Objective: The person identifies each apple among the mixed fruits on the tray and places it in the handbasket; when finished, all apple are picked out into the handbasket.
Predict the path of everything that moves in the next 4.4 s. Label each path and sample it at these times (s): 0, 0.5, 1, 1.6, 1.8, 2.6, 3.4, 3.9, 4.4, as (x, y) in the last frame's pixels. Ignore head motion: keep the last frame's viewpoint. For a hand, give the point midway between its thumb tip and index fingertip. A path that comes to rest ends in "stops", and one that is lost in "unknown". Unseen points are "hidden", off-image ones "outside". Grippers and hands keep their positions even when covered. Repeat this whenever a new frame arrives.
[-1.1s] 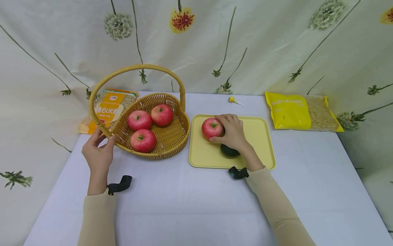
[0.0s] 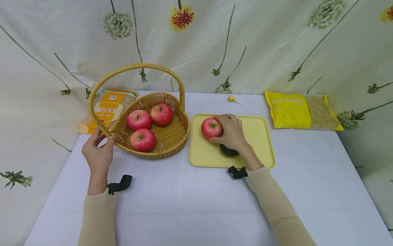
red apple: (212, 129) (214, 126) (218, 120) (220, 116) (217, 117) (192, 119) (166, 125) (163, 127) (163, 130)
right hand: (204, 128) (205, 126) (209, 120) (212, 116) (209, 116) (182, 119) (157, 125) (156, 127) (156, 129)

